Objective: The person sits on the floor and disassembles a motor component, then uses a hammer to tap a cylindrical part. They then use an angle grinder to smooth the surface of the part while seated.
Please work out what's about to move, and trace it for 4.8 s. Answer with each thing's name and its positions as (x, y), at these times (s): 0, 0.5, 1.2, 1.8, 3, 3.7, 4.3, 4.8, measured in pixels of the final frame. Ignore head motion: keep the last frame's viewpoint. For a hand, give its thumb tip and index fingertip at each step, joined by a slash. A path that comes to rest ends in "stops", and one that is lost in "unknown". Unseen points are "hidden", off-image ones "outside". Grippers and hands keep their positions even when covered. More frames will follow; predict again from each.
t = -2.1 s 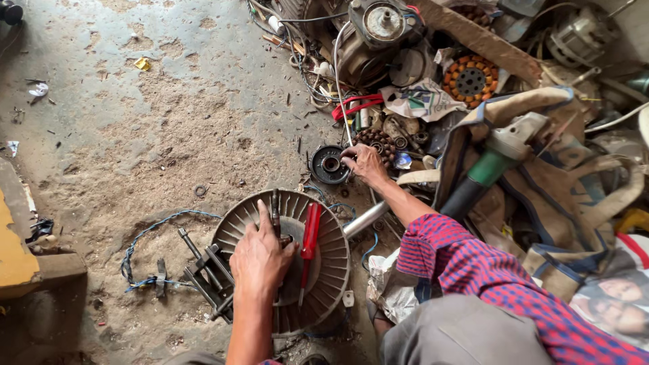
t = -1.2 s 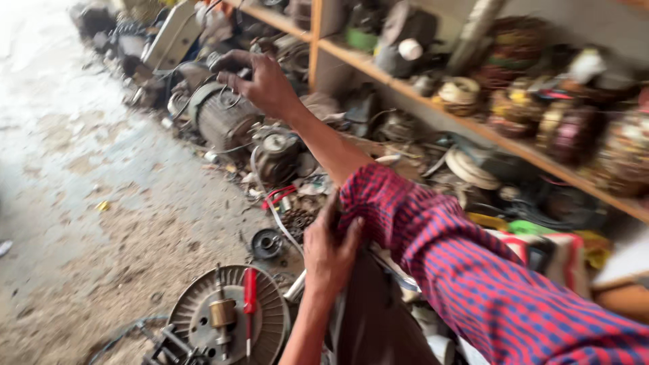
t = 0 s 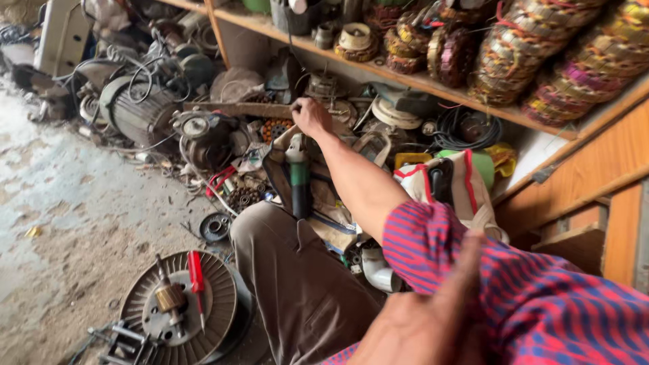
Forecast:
green and black angle grinder: (298, 174) (298, 174) (307, 164) (260, 118) (270, 190) (262, 144) (284, 126) (240, 99)
twisted blue power cord: (83, 347) (83, 347) (83, 347) (83, 347) outside outside stops
left hand: (452, 332)/(437, 251) (244, 328)/(238, 269) (162, 337)/(161, 319) (263, 258)/(214, 226) (243, 119)/(235, 109) (289, 317)/(285, 313) (282, 317)/(280, 311) (274, 313)/(281, 306)
right hand: (292, 109)/(291, 107) (317, 189)/(320, 181) (300, 179)/(314, 177) (285, 58)/(256, 77) (269, 149)/(244, 166) (286, 122)/(235, 144) (281, 102)/(241, 116) (256, 72)/(241, 75)

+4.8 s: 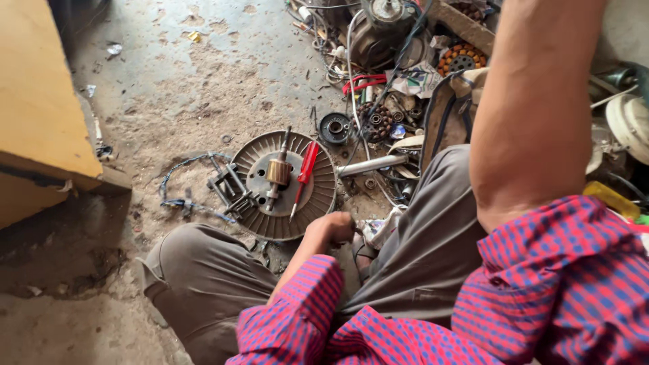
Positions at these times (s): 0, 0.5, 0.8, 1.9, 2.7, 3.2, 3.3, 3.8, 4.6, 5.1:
green and black angle grinder: outside outside outside outside (428, 1) (425, 42) (416, 48) (400, 59) (385, 60) (383, 60)
motor rotor with steel shaft: (279, 172) (279, 172) (279, 172) (279, 172) (279, 172) (279, 172) (279, 172) (282, 163) (294, 134) (291, 157)
twisted blue power cord: (167, 177) (210, 216) (159, 182) (26, 203) (112, 206) stops
left hand: (345, 241)/(352, 239) (192, 179)/(178, 139) outside unknown

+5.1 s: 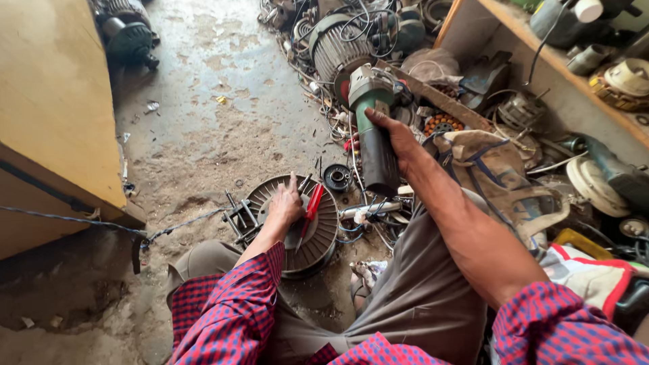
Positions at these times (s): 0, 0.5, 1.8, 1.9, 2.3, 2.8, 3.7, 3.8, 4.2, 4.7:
green and black angle grinder: (373, 124) (376, 124) (378, 123) (380, 128) (364, 165) (343, 190) stops
motor rotor with steel shaft: (297, 199) (298, 198) (293, 175) (293, 162) (260, 171) (260, 183) (263, 180) stops
left hand: (301, 207)/(289, 171) (308, 211)/(294, 176) (305, 178)/(293, 167) (306, 171)/(297, 162) (272, 183)/(272, 164) (276, 196)/(279, 179) (281, 194)/(283, 180) stops
right hand: (370, 111)/(355, 123) (373, 106)/(357, 122) (379, 114)/(364, 125) (380, 123)/(369, 133) (355, 188)/(364, 170) (334, 216)/(343, 188) (333, 216)/(343, 185) stops

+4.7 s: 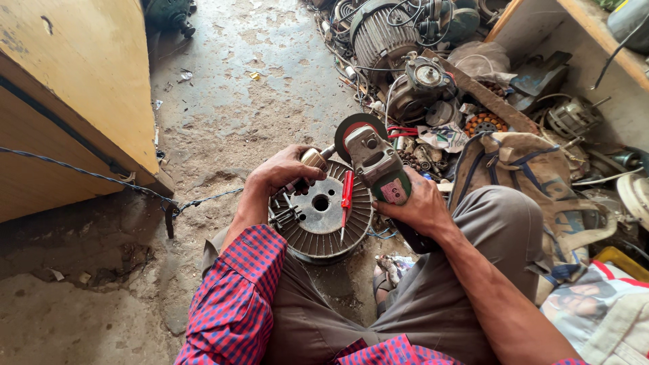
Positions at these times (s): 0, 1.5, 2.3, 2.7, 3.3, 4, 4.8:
left hand: (323, 179)/(323, 165) (324, 180)/(327, 155) (323, 181)/(323, 149) stops

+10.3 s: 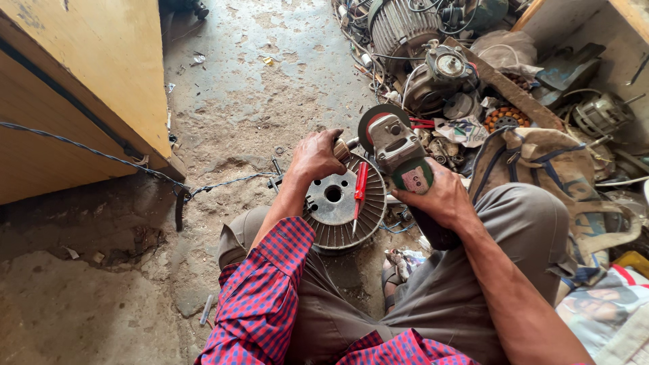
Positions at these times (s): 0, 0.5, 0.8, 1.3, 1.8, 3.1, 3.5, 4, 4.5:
left hand: (343, 172)/(339, 133) (343, 171)/(339, 132) (343, 171)/(338, 131) (343, 171)/(338, 131) (343, 170)/(339, 130) (341, 167)/(340, 131) (340, 166)/(339, 125) (338, 162)/(339, 122) (339, 160)/(339, 119)

